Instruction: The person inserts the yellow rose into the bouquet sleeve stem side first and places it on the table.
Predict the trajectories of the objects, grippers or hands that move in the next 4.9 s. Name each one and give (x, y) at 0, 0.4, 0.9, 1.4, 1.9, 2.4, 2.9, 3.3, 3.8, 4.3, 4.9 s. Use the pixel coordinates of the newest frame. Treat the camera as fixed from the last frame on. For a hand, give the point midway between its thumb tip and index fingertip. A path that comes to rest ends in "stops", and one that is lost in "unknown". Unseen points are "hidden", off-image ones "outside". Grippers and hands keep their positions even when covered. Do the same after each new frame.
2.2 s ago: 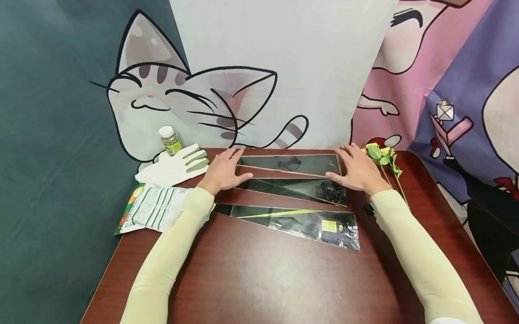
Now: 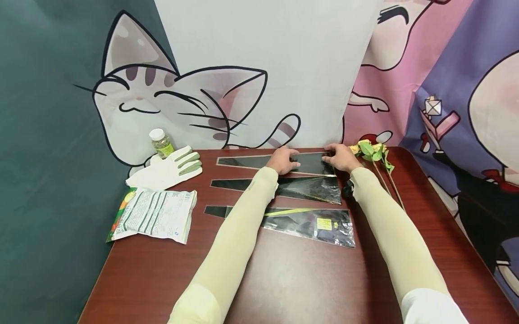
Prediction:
black bouquet sleeve with clear front: (302, 163) (304, 162) (303, 163) (303, 162) (302, 161) (269, 161) stops
left hand: (300, 158) (299, 161) (300, 161) (300, 161) (300, 161) (304, 163) (317, 158) stops

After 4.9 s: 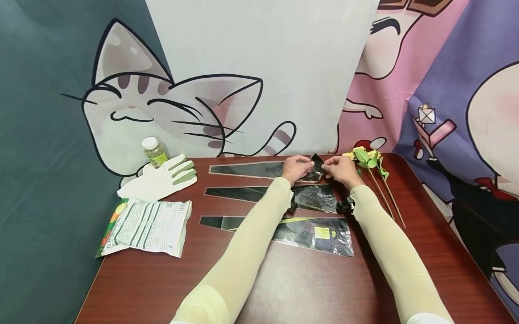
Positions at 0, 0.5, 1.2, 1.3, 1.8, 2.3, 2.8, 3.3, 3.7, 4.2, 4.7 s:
yellow rose: (364, 179) (364, 179) (364, 179) (364, 179) (364, 179) (364, 179) (358, 184) (350, 175) (352, 161) (359, 147) (360, 149)
right hand: (323, 166) (328, 165) (357, 177) (362, 179) (374, 195) (368, 198) (363, 197) (351, 187) (346, 174) (347, 155) (348, 153)

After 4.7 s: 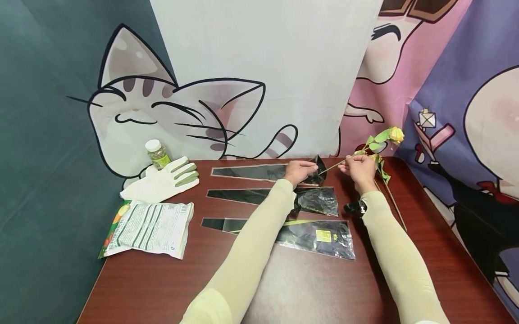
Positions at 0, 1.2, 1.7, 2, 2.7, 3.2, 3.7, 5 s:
yellow rose: (362, 152) (351, 160) (347, 160) (346, 161) (345, 159) (346, 161) (338, 163) (331, 165)
left hand: (318, 166) (323, 165) (325, 164) stops
right hand: (349, 156) (337, 162) (334, 164) (336, 161) (342, 157) (345, 159) (337, 162) (345, 161)

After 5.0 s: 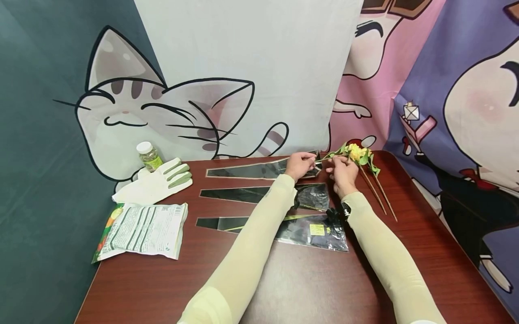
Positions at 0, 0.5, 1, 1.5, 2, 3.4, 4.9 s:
right hand: (335, 156) (328, 159) (321, 160) (328, 155) (325, 156) (331, 156) (321, 158)

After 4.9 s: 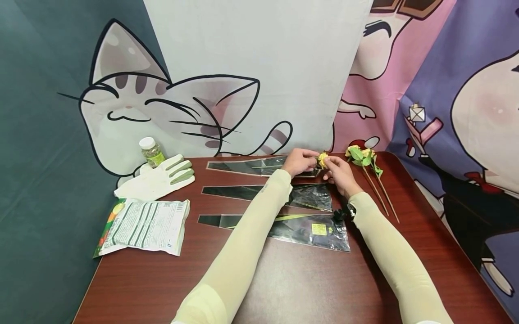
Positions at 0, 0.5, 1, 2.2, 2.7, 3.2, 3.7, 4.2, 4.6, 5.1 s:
yellow rose: (319, 162) (320, 163) (318, 162) (284, 165) (284, 165) (280, 166) (287, 166) stops
left hand: (318, 158) (320, 156) (319, 155) (323, 156) (320, 155) (315, 152) (294, 155) (285, 164) stops
right hand: (324, 158) (321, 160) (324, 160) (316, 165) (319, 161) (322, 158) (320, 158) (319, 158) (319, 154) (327, 157)

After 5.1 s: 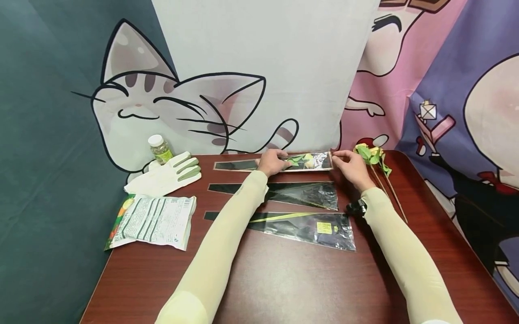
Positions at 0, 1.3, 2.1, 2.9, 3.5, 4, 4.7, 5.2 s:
left hand: (290, 159) (301, 190) (301, 194) (301, 190) (313, 189) (323, 192) (326, 187) (326, 185)
right hand: (334, 156) (324, 184) (329, 186) (333, 191) (333, 188) (335, 189) (328, 188) (327, 190)

